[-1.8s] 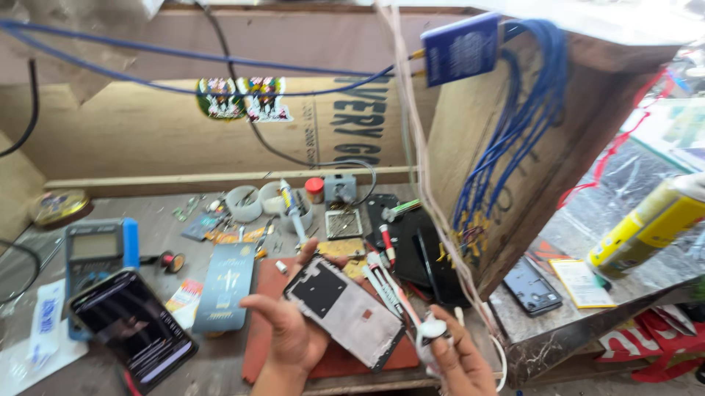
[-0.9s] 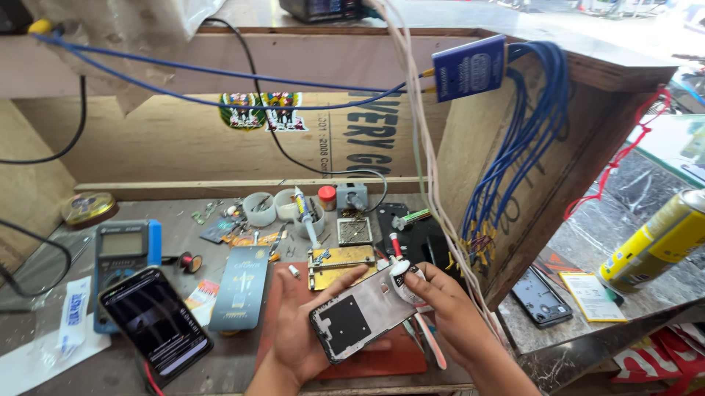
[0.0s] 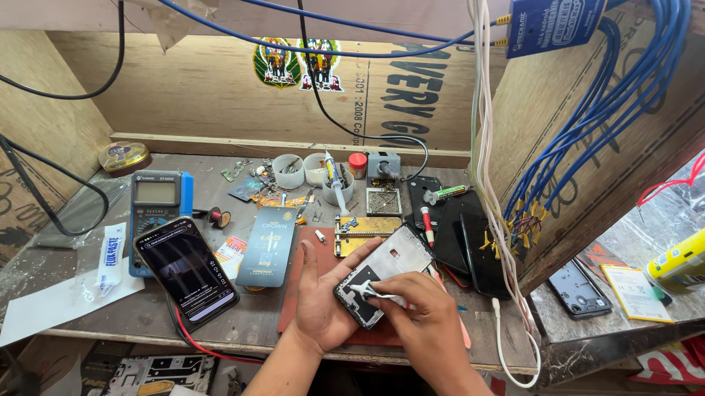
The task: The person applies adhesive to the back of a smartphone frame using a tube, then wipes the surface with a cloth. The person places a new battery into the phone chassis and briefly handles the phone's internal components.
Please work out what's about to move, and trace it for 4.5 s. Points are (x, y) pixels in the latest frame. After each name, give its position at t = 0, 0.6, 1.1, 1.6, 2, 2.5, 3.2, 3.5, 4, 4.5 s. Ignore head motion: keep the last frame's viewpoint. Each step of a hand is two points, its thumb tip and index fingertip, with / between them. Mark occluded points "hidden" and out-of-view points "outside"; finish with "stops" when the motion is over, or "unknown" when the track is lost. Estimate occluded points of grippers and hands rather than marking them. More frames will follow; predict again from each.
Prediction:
silver and black smartphone frame: (382, 275) (363, 290) (368, 317) (353, 320) (339, 310) (317, 300) (299, 286) (296, 279) (289, 276) (276, 278)
white adhesive tube: (388, 298) (352, 320) (355, 350) (341, 352) (322, 343) (309, 325) (296, 307) (293, 297) (288, 292) (277, 290)
left hand: (297, 240)/(380, 239) (272, 253)/(365, 254) (274, 274)/(372, 274) (255, 277)/(358, 277) (243, 267)/(345, 267) (222, 257)/(326, 259) (209, 241)/(310, 245) (208, 236)/(305, 242) (201, 232)/(297, 238) (187, 233)/(285, 240)
right hand: (378, 306)/(377, 288) (337, 323)/(341, 311) (343, 351)/(344, 340) (327, 353)/(329, 344) (309, 344)/(311, 334) (296, 326)/(298, 318) (283, 306)/(284, 299) (283, 297)/(286, 290) (277, 292)/(280, 284) (270, 289)/(270, 283)

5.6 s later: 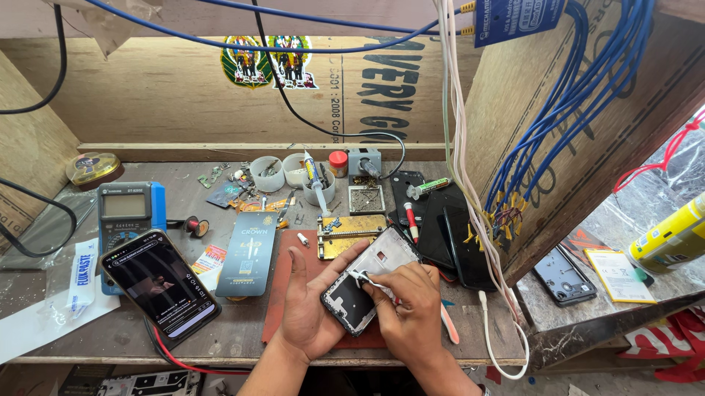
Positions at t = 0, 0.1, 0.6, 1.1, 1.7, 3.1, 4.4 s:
silver and black smartphone frame: (370, 280) (370, 279) (366, 277) (358, 273) (359, 272) (352, 270) (342, 268)
white adhesive tube: (381, 288) (382, 286) (378, 283) (373, 279) (381, 273) (378, 265) (370, 259)
left hand: (285, 246)/(369, 242) (286, 245)/(369, 242) (282, 244)/(365, 240) (274, 241)/(357, 238) (276, 239)/(359, 236) (272, 234)/(353, 234) (262, 234)/(343, 233)
right hand: (368, 287)/(372, 282) (370, 283)/(373, 278) (366, 282)/(369, 274) (359, 277)/(362, 272) (364, 270)/(369, 267) (364, 262)/(368, 258) (357, 258)/(362, 254)

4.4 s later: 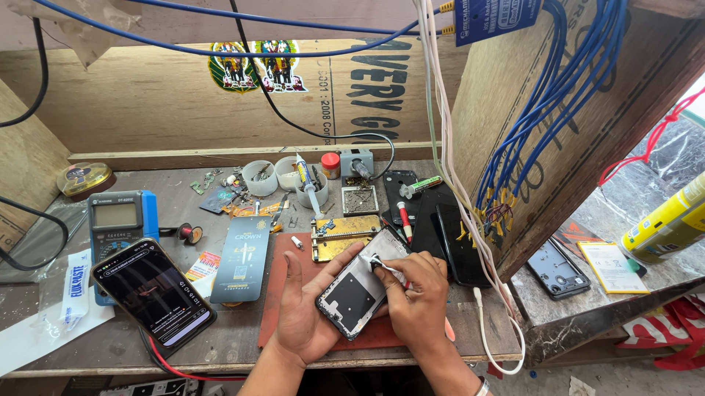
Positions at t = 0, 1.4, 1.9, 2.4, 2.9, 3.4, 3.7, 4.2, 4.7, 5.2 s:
silver and black smartphone frame: (365, 283) (342, 285) (337, 284) (333, 283) (333, 283) (333, 288) (334, 288) (329, 288) (324, 289) (322, 290)
white adhesive tube: (392, 272) (381, 269) (381, 264) (376, 263) (376, 262) (381, 262) (382, 262) (379, 259) stops
left hand: (283, 252)/(363, 245) (256, 253)/(343, 247) (249, 252)/(338, 246) (247, 250)/(335, 244) (246, 250)/(335, 244) (246, 255)/(335, 249) (245, 255)/(336, 248) (242, 255)/(334, 249) (236, 255)/(329, 248) (235, 257)/(327, 250)
right hand: (378, 271)/(383, 266) (366, 266)/(372, 264) (365, 260)/(371, 260) (360, 261)/(367, 259) (360, 262)/(367, 260) (366, 258)/(373, 260) (366, 259)/(374, 259) (365, 257)/(372, 256) (364, 252)/(370, 253) (366, 250)/(373, 249)

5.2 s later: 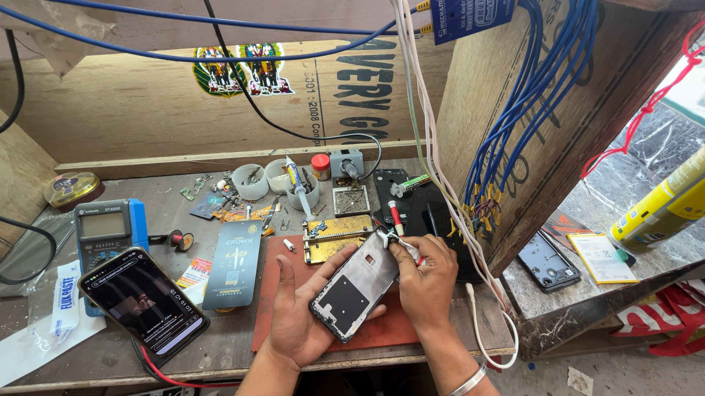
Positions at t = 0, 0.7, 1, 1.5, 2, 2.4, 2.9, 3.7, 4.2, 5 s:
white adhesive tube: (409, 249) (407, 249) (408, 248) (411, 247) (415, 246) (418, 245) (428, 246) (442, 321) (438, 326) (460, 285)
right hand: (393, 245)/(400, 244) (393, 244)/(398, 244) (393, 242)/(398, 243) (396, 241)/(401, 241) (399, 240)/(406, 241) (403, 238)/(408, 239) (415, 239)/(422, 242) (462, 316)/(436, 300) (452, 314)/(422, 296) (474, 275)/(452, 266)

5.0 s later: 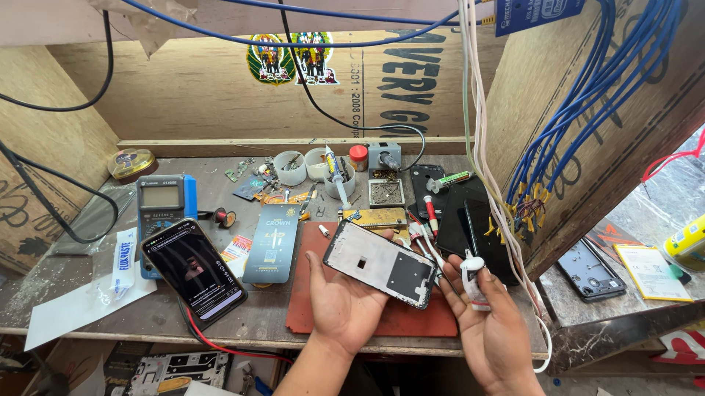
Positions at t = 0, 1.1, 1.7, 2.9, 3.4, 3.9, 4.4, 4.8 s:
silver and black smartphone frame: (380, 263) (384, 285) (382, 283) (377, 278) (377, 277) stops
white adhesive tube: (475, 280) (388, 266) (377, 274) (370, 275) (371, 268) (370, 268) (377, 259) (375, 261)
left hand: (305, 249)/(370, 229) (304, 257)/(379, 240) (303, 257)/(382, 239) (303, 252)/(377, 239) (304, 252)/(378, 238) (306, 249)/(377, 235) (306, 249)/(379, 235) (306, 244)/(381, 230)
right hand: (490, 271)/(468, 261) (374, 275)/(382, 259) (363, 283)/(367, 270) (361, 279)/(361, 271) (361, 272)/(364, 266) (361, 272)/(364, 265) (365, 264)/(370, 256) (364, 265)/(368, 258)

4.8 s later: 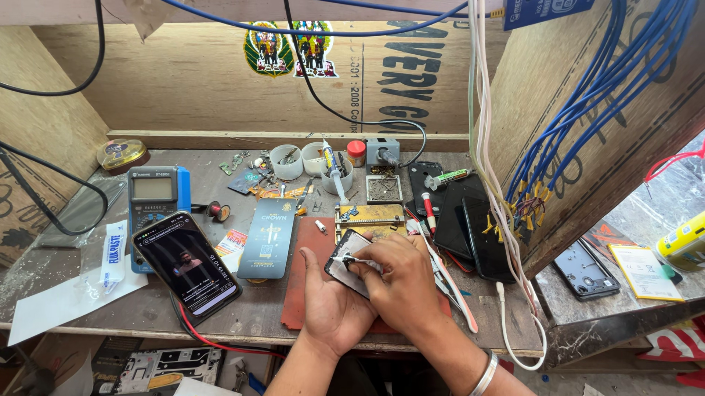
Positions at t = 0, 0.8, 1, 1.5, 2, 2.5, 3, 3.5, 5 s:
white adhesive tube: (367, 263) (374, 253) (376, 252) (380, 249) (382, 245) (384, 242) (382, 241) (383, 240) (506, 317)
right hand: (356, 267)/(360, 260) (363, 258)/(367, 249) (365, 256)/(368, 248) (368, 254)/(371, 247) (367, 249)/(371, 241) (370, 244)/(374, 236) (368, 242)/(374, 235) (368, 242)/(374, 236) (517, 314)/(513, 287)

